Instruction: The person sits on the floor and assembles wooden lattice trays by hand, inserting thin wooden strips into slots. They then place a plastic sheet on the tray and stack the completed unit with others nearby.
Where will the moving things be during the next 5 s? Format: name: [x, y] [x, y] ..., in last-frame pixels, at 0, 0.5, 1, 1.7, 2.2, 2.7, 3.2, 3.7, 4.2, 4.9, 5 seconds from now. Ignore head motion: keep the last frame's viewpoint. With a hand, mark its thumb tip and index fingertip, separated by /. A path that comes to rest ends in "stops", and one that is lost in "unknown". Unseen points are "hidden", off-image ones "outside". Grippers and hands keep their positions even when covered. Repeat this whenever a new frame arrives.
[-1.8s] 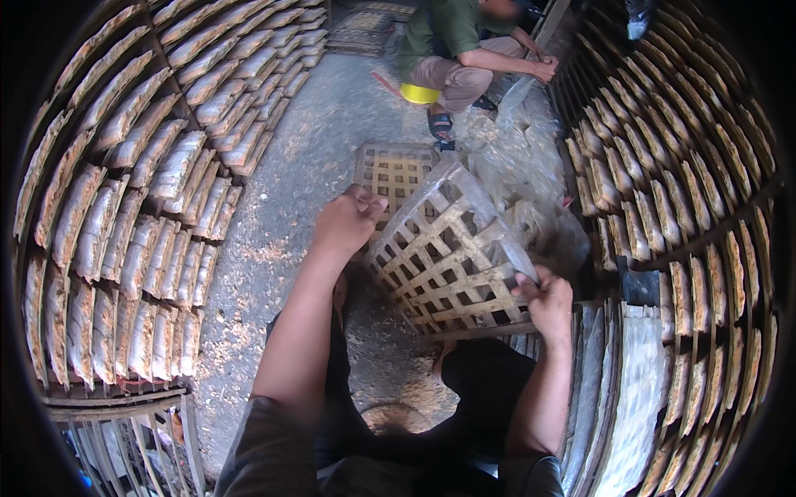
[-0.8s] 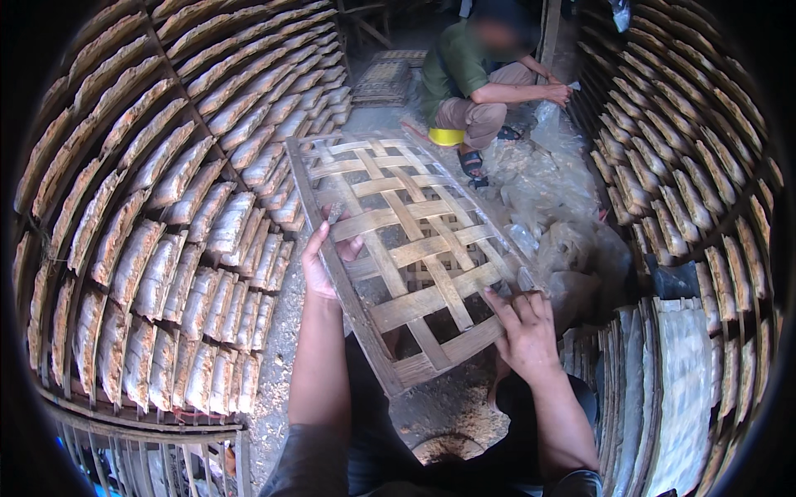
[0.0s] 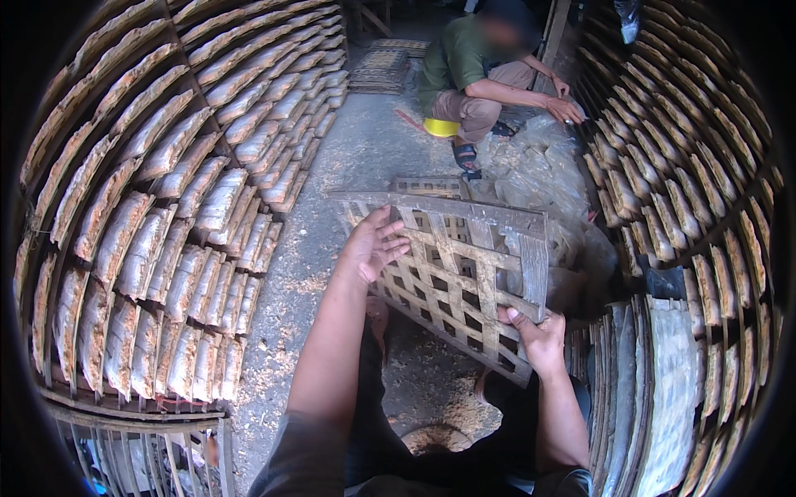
woven bamboo lattice tray: [450, 276] [448, 294] [473, 294] [492, 281] [498, 277] [493, 308] [454, 310] [428, 310] [441, 312] [460, 286] [457, 279]
left hand: [389, 206]/[390, 211] [447, 225]/[408, 187] [441, 229]/[411, 184] [367, 216]/[354, 217] [351, 221]/[356, 214] [512, 300]/[498, 259] [430, 300]/[434, 257] [425, 320]/[430, 271] [440, 320]/[439, 274] [425, 269]/[427, 264] [413, 285]/[412, 287]
right hand: [512, 312]/[508, 307] [525, 328]/[519, 322] [552, 333]/[547, 334] [605, 328]/[601, 325] [606, 307]/[599, 334] [475, 342]/[484, 310] [443, 336]/[443, 319] [456, 289]/[467, 277] [474, 295]/[480, 276] [430, 320]/[475, 279] [435, 317]/[480, 277]

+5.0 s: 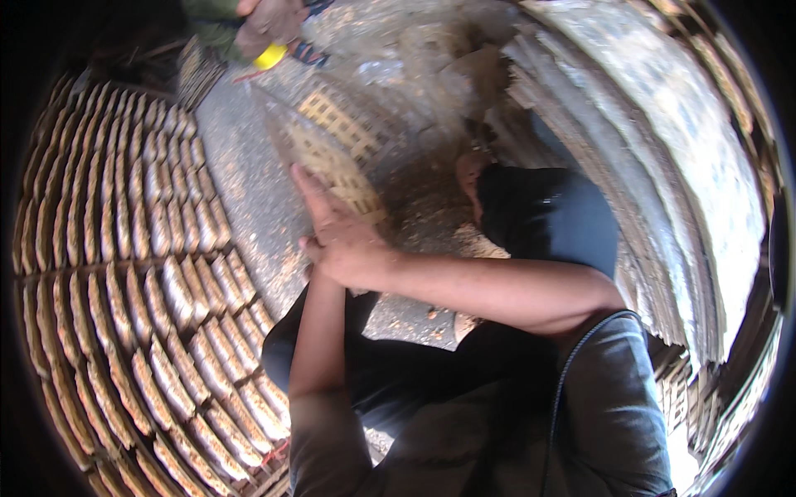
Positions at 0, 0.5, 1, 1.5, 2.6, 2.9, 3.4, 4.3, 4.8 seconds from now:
woven bamboo lattice tray: [326, 174] [367, 155] [387, 31] [735, 103] [695, 144] [697, 141] [703, 141] [701, 136] [707, 141]
left hand: [314, 209]/[327, 206] [396, 232]/[410, 242] [265, 206]/[291, 173] outside [529, 26]/[504, 19] [536, 9]/[522, 8] outside/[531, 8] outside/[536, 9] [594, 13]/outside
right hand: [300, 243]/[300, 171] [370, 189]/[371, 137] [732, 266]/[685, 126] [768, 330]/[763, 283] [745, 322]/[752, 309] [745, 328]/[742, 309] [743, 324]/[735, 303] [744, 320]/[737, 294] [737, 319]/[737, 290]

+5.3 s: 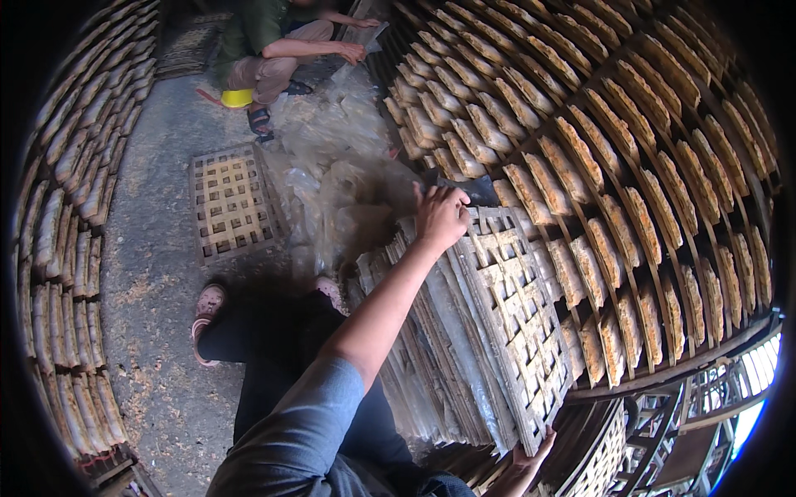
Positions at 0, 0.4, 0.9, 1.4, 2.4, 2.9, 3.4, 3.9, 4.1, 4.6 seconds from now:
woven bamboo lattice tray: [519, 313] [520, 310] [517, 308] [519, 308] [513, 304] [517, 301] [514, 303] [519, 303] [520, 301] [524, 292]
left hand: [460, 209]/[461, 197] [473, 205]/[454, 190] [464, 201]/[448, 197] [465, 195]/[448, 195] [443, 232]/[446, 197] [448, 211]/[446, 193] [444, 213]/[441, 204] [466, 210]/[441, 207] [468, 216]/[442, 198] [473, 209]/[446, 211]
right hand: [552, 429]/[541, 415] [546, 432]/[545, 419] [557, 425]/[546, 413] [539, 429]/[528, 422] [551, 416]/[538, 407] [549, 415]/[536, 406] [551, 417]/[538, 409] [546, 426]/[549, 412] [540, 431]/[556, 412] [532, 440]/[562, 413]

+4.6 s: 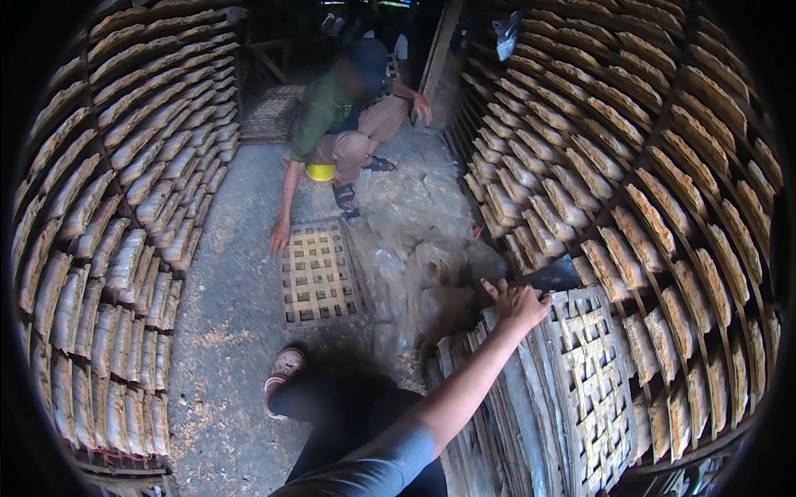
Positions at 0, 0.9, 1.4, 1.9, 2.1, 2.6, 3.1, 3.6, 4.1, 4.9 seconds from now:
woven bamboo lattice tray: [592, 379] [588, 383] [581, 388] [581, 392] [580, 389] [583, 392] [587, 386] [580, 380] stops
left hand: [549, 295]/[524, 297] [523, 298]/[508, 291] [521, 291]/[503, 269] [497, 284]/[499, 292] [503, 282]/[498, 301] [533, 294]/[529, 282] [534, 300]/[525, 283] [283, 484]/[292, 459] unknown
right hand: outside/[613, 493] outside outside outside/[596, 496] outside/[592, 494] [617, 485]/[623, 478] [613, 482]/[618, 478] [610, 485]/[611, 469] [405, 366]/[399, 358] [435, 339]/[441, 342]

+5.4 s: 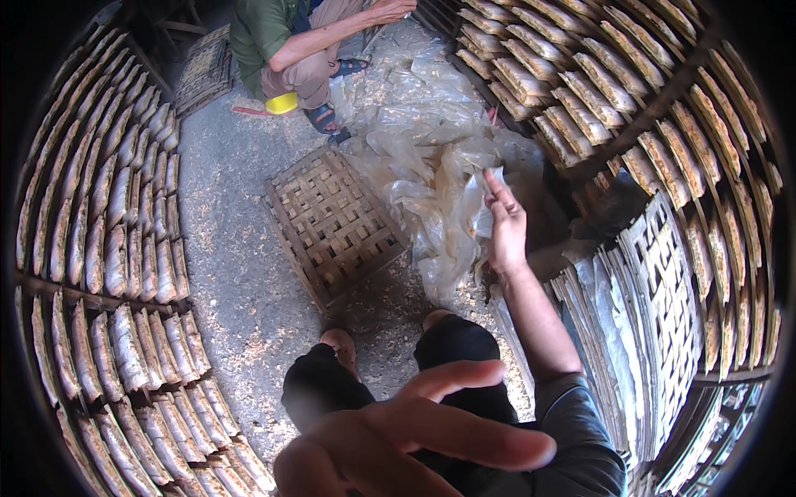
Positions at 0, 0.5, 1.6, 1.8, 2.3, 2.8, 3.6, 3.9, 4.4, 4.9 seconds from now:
translucent plastic sheet: [458, 230] [416, 293] [435, 363] [434, 382] [426, 381] [395, 381] [428, 358] [433, 357] [423, 351] [401, 347]
right hand: [489, 201]/[485, 175] [480, 246]/[462, 204] [489, 318]/[518, 261] [438, 356]/[422, 326] [428, 344]/[415, 329] [431, 333]/[424, 318] [451, 328]/[442, 293] [443, 325]/[443, 311] [440, 331]/[436, 307] [434, 318]/[438, 299]

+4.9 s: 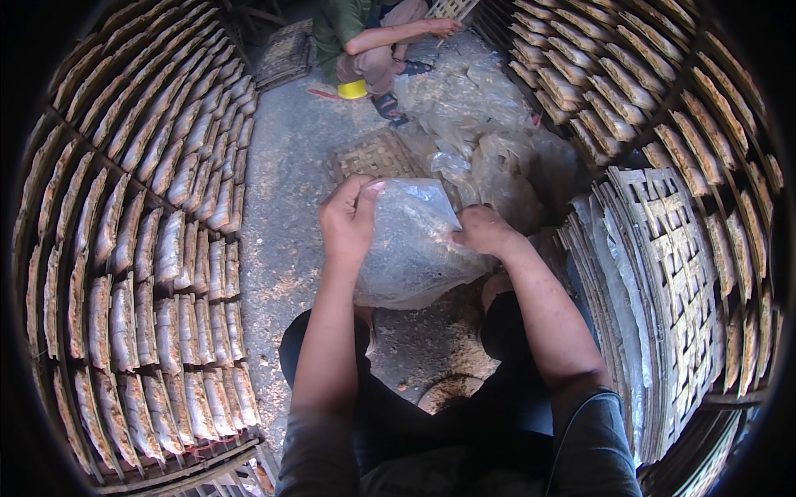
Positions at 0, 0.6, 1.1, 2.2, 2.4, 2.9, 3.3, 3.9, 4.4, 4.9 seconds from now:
translucent plastic sheet: [410, 246] [395, 248] [392, 241] [438, 271] [435, 271] [426, 258] [426, 248] [424, 239] [420, 242] [412, 234]
left hand: [380, 186]/[377, 185] [359, 187]/[354, 186] [332, 188]/[328, 188] [400, 251]/[406, 238] [418, 241]/[417, 234] [380, 230]/[382, 222] [418, 230]/[417, 215] [399, 200]/[400, 192] [405, 211]/[403, 215] [378, 187]/[369, 165]
right hand: [446, 240]/[453, 228] [431, 241]/[436, 232] [442, 246]/[452, 235] [454, 234]/[448, 230] [443, 234]/[441, 224] [464, 223]/[467, 218] [438, 224]/[441, 215] [443, 231]/[442, 220] [445, 224]/[439, 213] [462, 214]/[464, 209]

